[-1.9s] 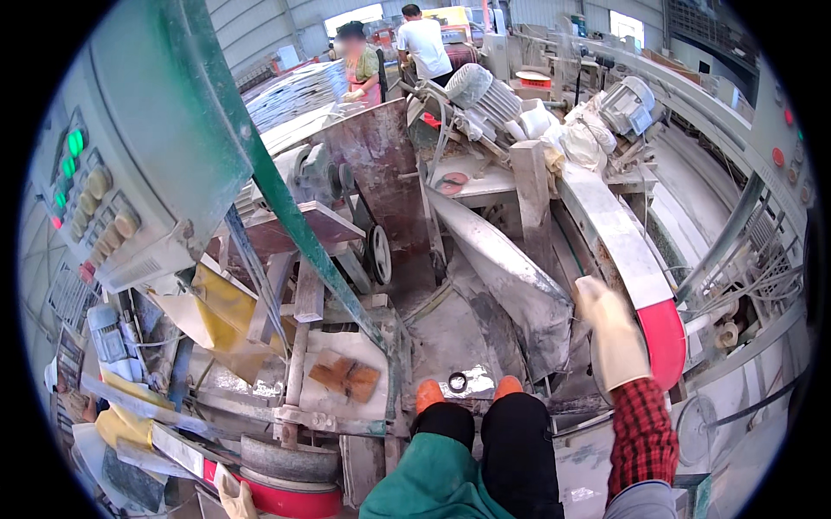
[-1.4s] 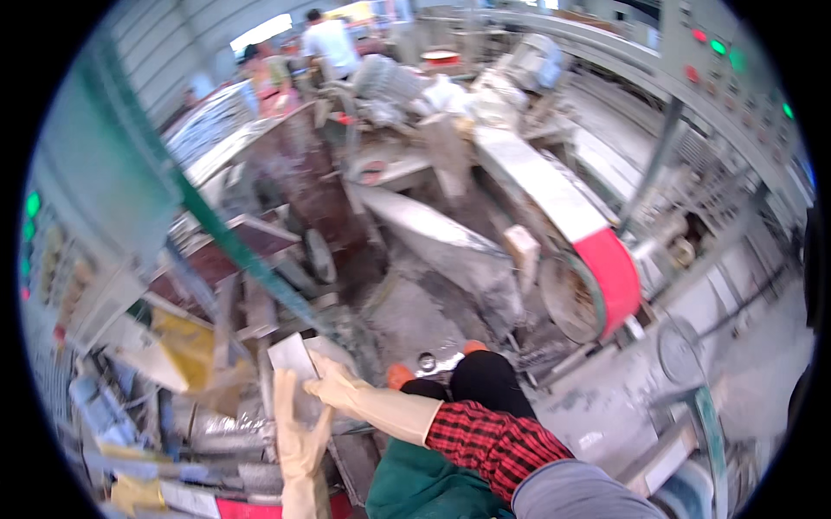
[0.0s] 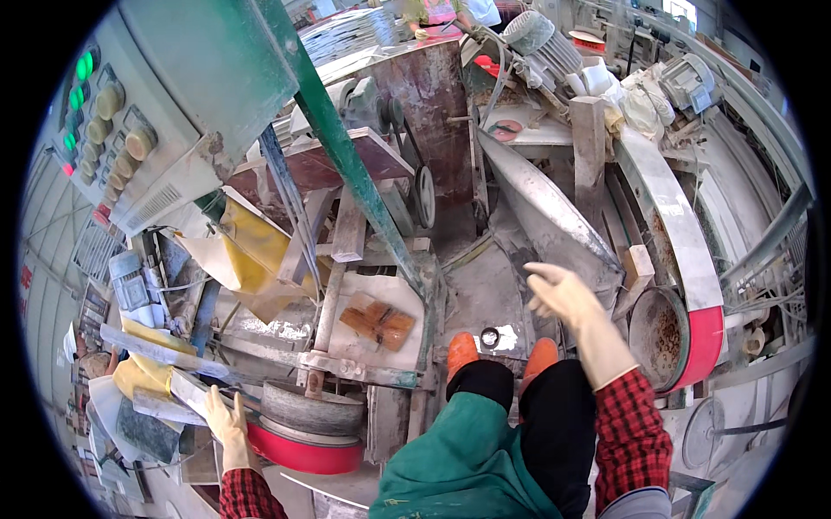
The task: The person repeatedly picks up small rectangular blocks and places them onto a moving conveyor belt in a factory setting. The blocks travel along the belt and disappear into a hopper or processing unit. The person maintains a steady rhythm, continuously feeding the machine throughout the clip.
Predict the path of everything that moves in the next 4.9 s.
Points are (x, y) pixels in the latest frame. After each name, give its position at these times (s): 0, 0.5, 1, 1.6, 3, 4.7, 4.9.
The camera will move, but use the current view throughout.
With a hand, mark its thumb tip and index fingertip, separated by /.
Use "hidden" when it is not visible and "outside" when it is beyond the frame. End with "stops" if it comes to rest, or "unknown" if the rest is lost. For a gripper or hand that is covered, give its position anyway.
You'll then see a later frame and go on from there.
left hand: (239, 398)/(214, 387) (231, 398)/(216, 392) (237, 400)/(220, 392) (239, 402)/(223, 395) (248, 408)/(231, 400) (259, 416)/(241, 406) (261, 416)/(244, 408)
right hand: (537, 283)/(533, 269) (520, 318)/(516, 307) (517, 320)/(514, 310) (516, 321)/(515, 311) (514, 320)/(510, 308) (508, 320)/(504, 307) (507, 320)/(502, 307)

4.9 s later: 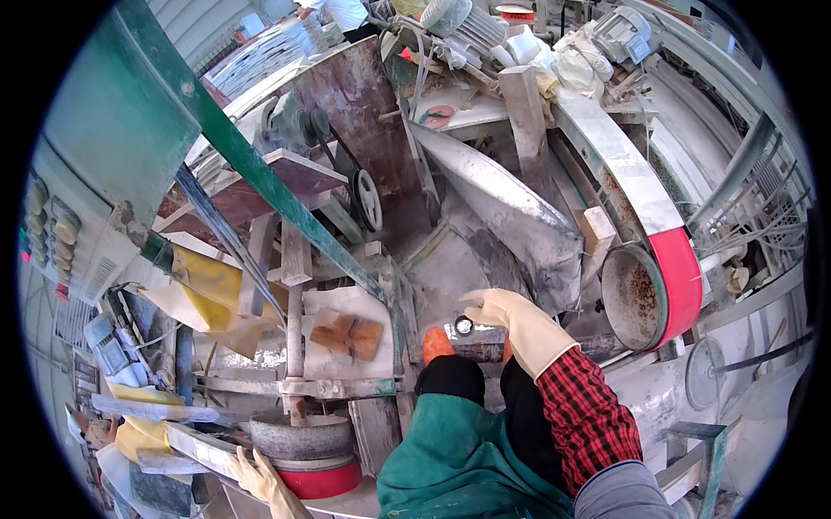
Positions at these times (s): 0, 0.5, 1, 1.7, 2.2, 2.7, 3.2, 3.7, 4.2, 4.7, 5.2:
small white rectangular tile: (230, 463) (232, 467) (230, 467) (543, 245) (669, 230) (672, 235) (672, 235) hidden hidden hidden hidden
small white rectangular tile: hidden hidden hidden hidden hidden hidden (310, 366) (661, 249) (677, 252) (672, 250) (670, 238)
left hand: (255, 454)/(237, 449) (258, 457)/(242, 452) (270, 457)/(245, 441) (266, 405)/(240, 376) (243, 450)/(221, 441) (241, 446)/(222, 439) (329, 407)/(295, 374) (233, 441)/(215, 436) (239, 444)/(220, 438) (242, 450)/(222, 443) (227, 436)/(208, 431)
right hand: (468, 311)/(462, 298) (463, 309)/(455, 296) (461, 307)/(451, 293) (524, 248)/(548, 224) (665, 236)/(674, 231) (568, 235)/(566, 228) (330, 363)/(317, 339) (663, 260)/(671, 245) (676, 262)/(683, 257) (670, 273)/(670, 271) (518, 257)/(511, 241)

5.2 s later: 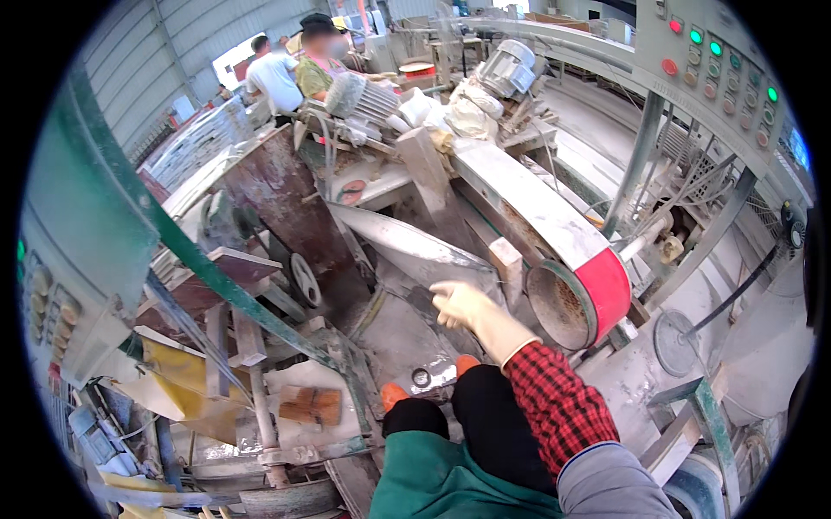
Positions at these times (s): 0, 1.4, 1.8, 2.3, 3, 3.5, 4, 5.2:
left hand: (222, 509)/(203, 508) (228, 515)/(214, 515) (233, 516)/(218, 516) (236, 518)/(220, 517) outside/(226, 517) outside/(230, 517) outside/(235, 517) (262, 518)/(246, 516)
right hand: (441, 301)/(434, 289) (424, 361)/(418, 351) stops

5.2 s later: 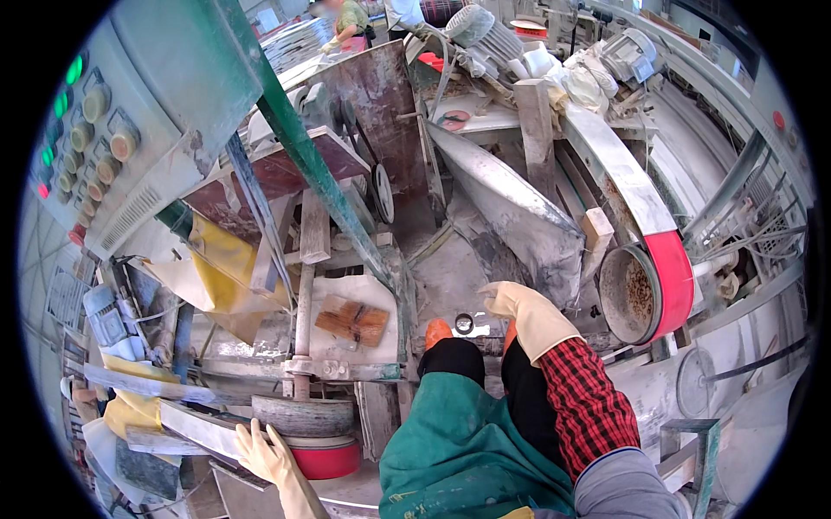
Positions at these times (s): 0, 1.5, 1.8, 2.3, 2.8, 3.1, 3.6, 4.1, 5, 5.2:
small white rectangular tile: (241, 448) (600, 232) (629, 256) (664, 236) (665, 234) (664, 229) (664, 229) (664, 229) hidden hidden
small white rectangular tile: hidden hidden hidden hidden hidden hidden hidden (598, 228) (668, 240) (668, 240)
left hand: (268, 428)/(251, 422) (247, 420)/(226, 409) (243, 426)/(222, 416) (246, 427)/(227, 420) (241, 430)/(226, 424) (231, 429)/(221, 424) (291, 422)/(263, 392) (261, 398)/(240, 377) (250, 420)/(235, 414) (245, 413)/(222, 401)
right hand: (487, 302)/(477, 292) (583, 248)/(598, 228) (622, 275)/(636, 251) (659, 245)/(668, 238) (656, 247)/(658, 248) (530, 249)/(524, 237) (298, 376)/(296, 375) (583, 242)/(602, 222) (618, 230)/(619, 229) (510, 249)/(505, 239)

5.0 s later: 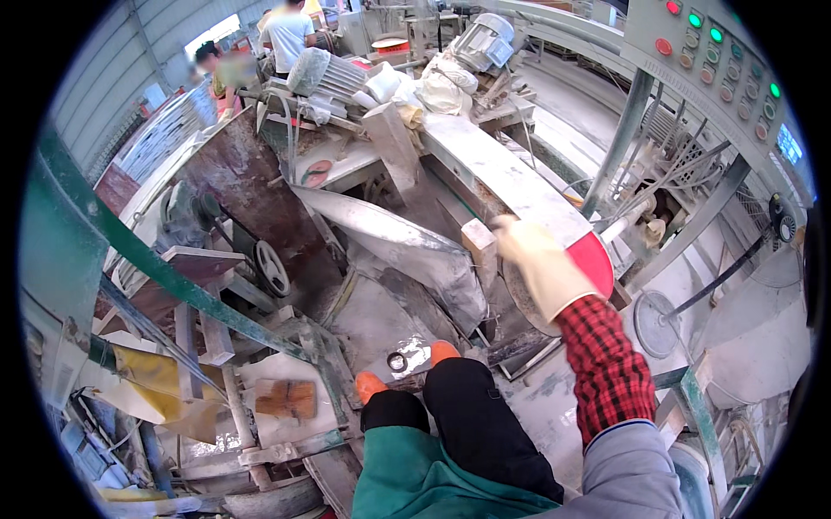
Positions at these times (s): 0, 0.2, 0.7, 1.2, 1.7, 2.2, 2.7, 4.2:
left hand: outside/(218, 517) (224, 515)/(202, 510) outside (217, 517)/(207, 517) outside stops
right hand: (498, 235)/(501, 231) (388, 296)/(384, 285) (390, 346)/(383, 339) (385, 348)/(380, 343) (382, 350)/(376, 344) (372, 355)/(365, 346) (384, 349)/(377, 339) (388, 350)/(382, 340)

